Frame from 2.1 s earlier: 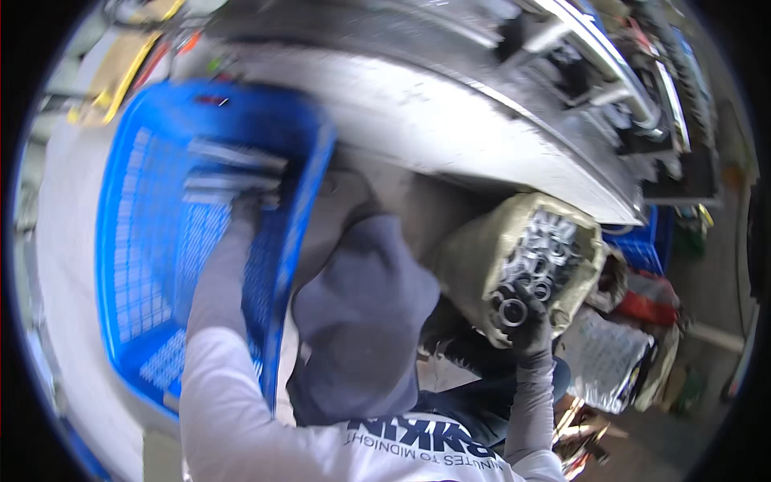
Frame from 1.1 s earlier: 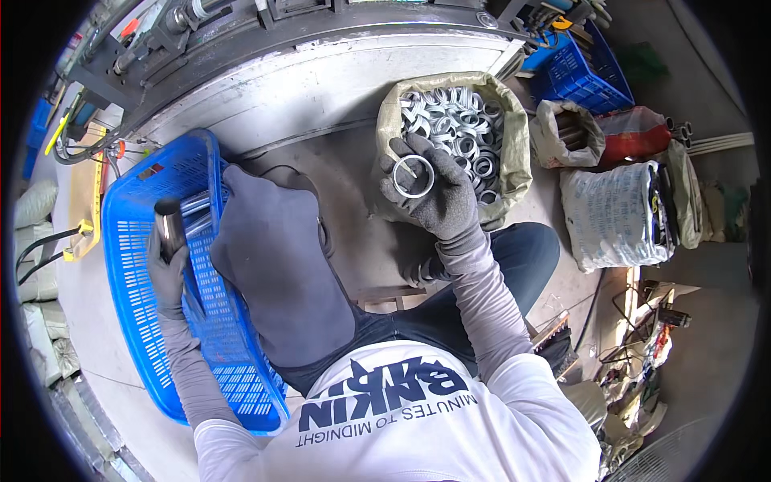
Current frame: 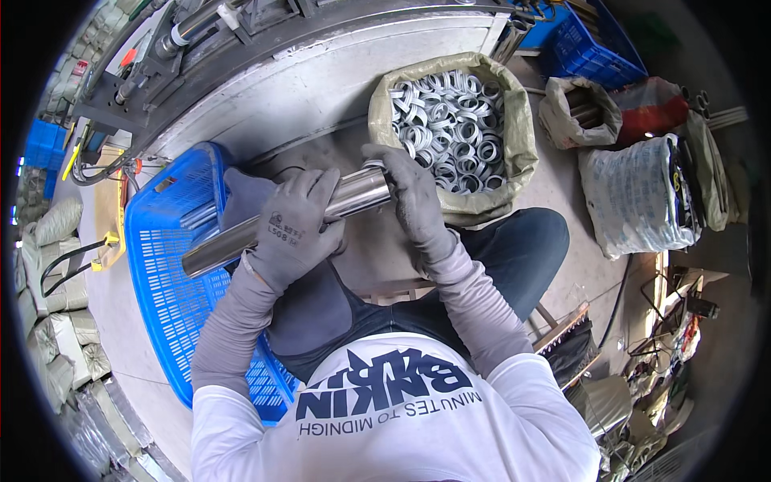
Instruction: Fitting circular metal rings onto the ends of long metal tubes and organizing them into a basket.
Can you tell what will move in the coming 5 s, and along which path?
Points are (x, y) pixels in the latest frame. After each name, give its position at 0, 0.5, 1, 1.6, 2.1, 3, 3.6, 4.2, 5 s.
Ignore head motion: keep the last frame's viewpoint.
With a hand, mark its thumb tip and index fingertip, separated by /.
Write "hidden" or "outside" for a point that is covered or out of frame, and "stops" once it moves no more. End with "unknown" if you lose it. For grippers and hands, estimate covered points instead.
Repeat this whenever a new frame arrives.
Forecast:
shiny steel tube: (289, 222) (285, 224) (277, 227) (256, 106) (292, 195) (285, 227) (289, 221) (233, 43) outside
light grey ring: (388, 183) (393, 184) (383, 170) (371, 154) (197, 263) (197, 266) (196, 267) (141, 126) (177, 45)
light grey ring: hidden hidden hidden hidden hidden (398, 180) (384, 178) outside outside
left hand: (333, 223)/(334, 172) (338, 224)/(338, 173) (341, 221)/(348, 175) (250, 126)/(265, 94) (306, 207)/(298, 158) (322, 226)/(319, 181) (324, 223)/(322, 175) (244, 62)/(241, 18) (308, 3)/outside
right hand: (387, 167)/(372, 154) (394, 161)/(373, 161) (373, 167)/(364, 170) (389, 131)/(380, 131) (433, 131)/(435, 128) (405, 167)/(378, 153) (388, 152)/(373, 154) (484, 156)/(488, 144) (485, 157)/(486, 141)

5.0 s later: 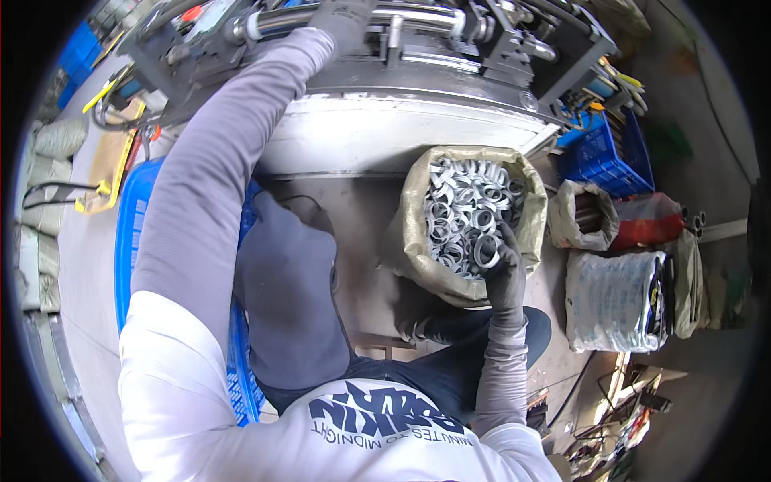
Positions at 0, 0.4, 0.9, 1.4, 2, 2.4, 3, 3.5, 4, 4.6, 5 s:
shiny steel tube: (353, 18) (321, 22) stops
shiny steel tube: hidden (222, 226) (209, 232) (255, 283) (289, 263) (317, 271) (317, 272) (327, 241) (285, 118) (341, 255) (343, 264)
light grey ring: (254, 25) (258, 24) (264, 22) (272, 19) stops
light grey ring: (487, 251) (485, 246) (452, 235) (430, 233) (434, 247) (427, 266) (429, 256) (430, 248) (306, 235) (233, 291) (233, 292)
left hand: (395, 47)/(403, 9) (208, 198)/(210, 188) (235, 229)/(236, 221) (258, 287)/(251, 280) (312, 273)/(316, 228) (361, 282)/(367, 248) (361, 286)/(366, 250) (378, 311)/(390, 276) (299, 169)/(298, 126) (349, 274)/(356, 230) (349, 286)/(356, 242)
right hand: (503, 255)/(507, 240) (500, 243)/(486, 226) (457, 232)/(453, 218) (442, 226)/(428, 208) (460, 225)/(422, 216) (433, 249)/(419, 234) (428, 250)/(406, 239) (427, 236)/(425, 225) (436, 219)/(449, 200) (463, 230)/(464, 222) (474, 249)/(467, 224)

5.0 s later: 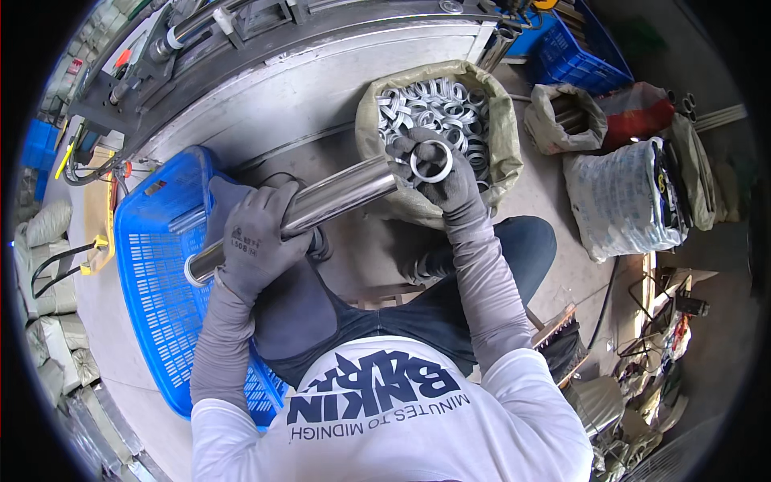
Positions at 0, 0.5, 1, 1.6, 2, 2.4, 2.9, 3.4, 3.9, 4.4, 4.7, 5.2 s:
shiny steel tube: (293, 214) (293, 217) (296, 217) (293, 218) (280, 225) (280, 226) (298, 190) (247, 22) outside stops
shiny steel tube: (188, 223) (188, 223) (188, 223) (188, 223) (188, 223) (188, 223) (188, 223) (188, 223) (188, 223) (188, 223) (204, 222) (161, 234)
light grey ring: (195, 271) (195, 270) (194, 268) (193, 270) (189, 268) (188, 270) (185, 182) (152, 58) (173, 40) stops
light grey ring: (431, 160) (411, 172) (405, 175) (394, 172) (387, 184) (393, 184) (441, 203) (396, 8) outside outside stops
left hand: (302, 233)/(293, 187) (300, 234)/(293, 188) (300, 237)/(295, 189) (303, 231)/(297, 186) (307, 234)/(299, 190) (312, 235)/(307, 192) (319, 211)/(331, 166) (272, 28)/outside outside (167, 192)/(165, 182) (229, 206)/(228, 219) (205, 225)/(200, 223)
right hand: (422, 158)/(409, 137) (401, 168)/(393, 147) (387, 199)/(377, 150) (399, 150)/(382, 138) (388, 158)/(369, 158) (393, 158)/(375, 167) (408, 203)/(398, 164) (408, 96)/(424, 59) (415, 156)/(416, 143) (442, 160)/(442, 153) (423, 147)/(424, 143) (361, 159)/(360, 139)

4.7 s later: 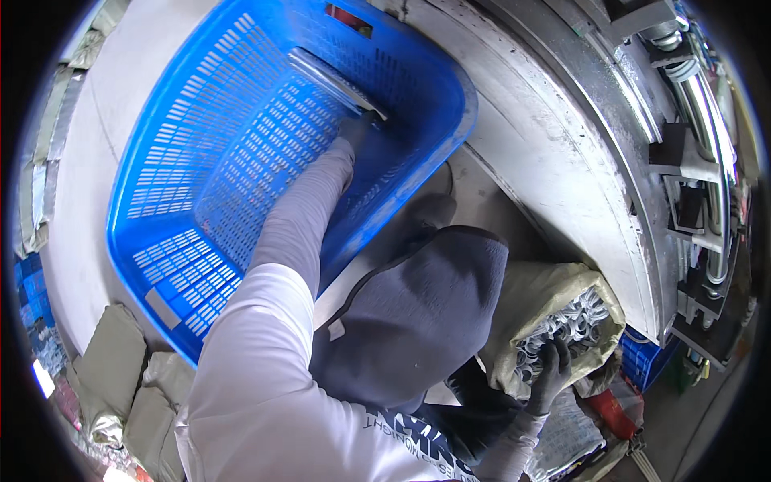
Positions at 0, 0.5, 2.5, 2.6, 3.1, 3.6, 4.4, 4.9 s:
shiny steel tube: (330, 87) (296, 83) hidden hidden (522, 420) (502, 412) (508, 426) (502, 418)
left hand: (373, 112)/(352, 113) (358, 151)/(355, 140) (582, 366)/(589, 343) (589, 380)/(606, 359) (499, 407)/(558, 388) (472, 390)/(528, 367) (488, 403)/(540, 388) (482, 401)/(534, 386)

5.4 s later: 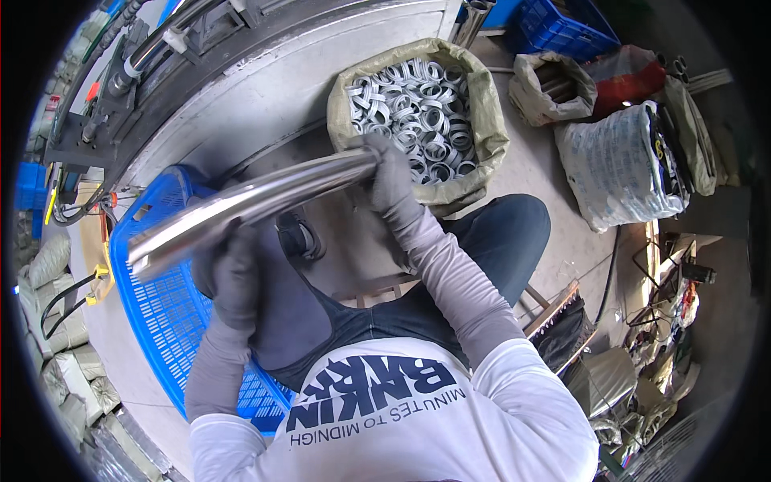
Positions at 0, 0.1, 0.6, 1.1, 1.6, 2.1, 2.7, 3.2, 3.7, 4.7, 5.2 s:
shiny steel tube: (251, 202) (220, 192) (252, 218) (260, 226) (270, 226) (258, 232) (244, 232) (241, 236) (242, 233) (241, 235) (250, 226)
light grey ring: (375, 160) (349, 163) (181, 299) (180, 302) (181, 296) (178, 296) (178, 313) (176, 322) (175, 320) (174, 320) (177, 312)
light grey ring: hidden hidden hidden (417, 138) (358, 163) (341, 173) (312, 158) (304, 163) stops
left hand: (237, 239)/(240, 208) (202, 207)/(193, 169) (268, 227)/(248, 183) (281, 227)/(266, 189) (295, 233)/(277, 190) (292, 234)/(276, 188) (260, 238)/(245, 192) (256, 241)/(240, 197) (255, 240)/(242, 196) (256, 244)/(241, 198) (248, 245)/(238, 200)
right hand: (363, 143)/(347, 145) (360, 135)/(340, 134) (386, 168)/(396, 166) (428, 114)/(407, 123) (361, 141)/(343, 136) (340, 147)/(327, 150) (425, 135)/(434, 138) (586, 117)/(577, 112) (658, 191)/(656, 181) (440, 104)/(440, 109) (574, 160)/(581, 158)

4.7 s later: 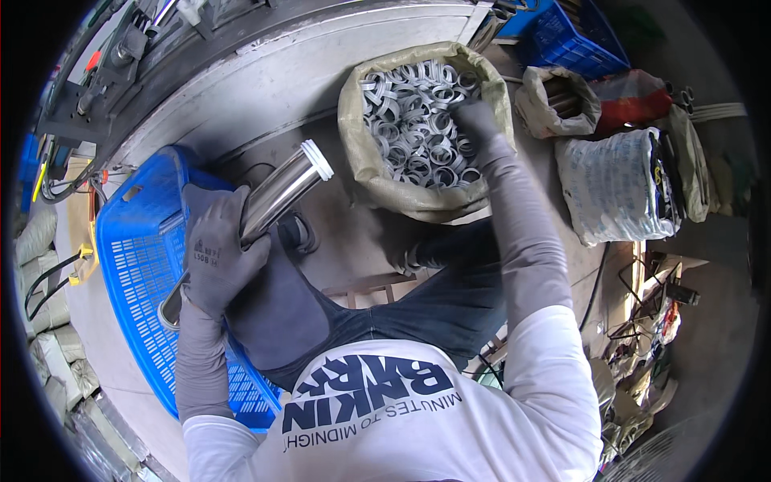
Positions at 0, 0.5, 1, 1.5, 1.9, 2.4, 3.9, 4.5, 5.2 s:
shiny steel tube: (245, 227) (254, 219) (255, 218) (249, 225) (256, 218) (248, 218) outside outside outside
light grey ring: (167, 317) (172, 309) (171, 305) (168, 313) (172, 309) hidden (127, 41) hidden hidden
light grey ring: (317, 159) (328, 156) (333, 156) (318, 160) (334, 157) (326, 161) outside outside outside
left hand: (260, 238)/(248, 187) (252, 239)/(244, 189) (262, 234)/(256, 185) (260, 236)/(250, 185) (265, 232)/(257, 181) (260, 234)/(253, 181) outside (223, 46)/(216, 18) (215, 221)/(210, 212)
right hand: (456, 109)/(454, 113) (576, 178)/(583, 177) (501, 135)/(500, 127) (474, 151)/(476, 149) (494, 147)/(496, 147) (569, 206)/(569, 213) (446, 143)/(458, 133) (402, 160)/(419, 150) (441, 142)/(444, 127)

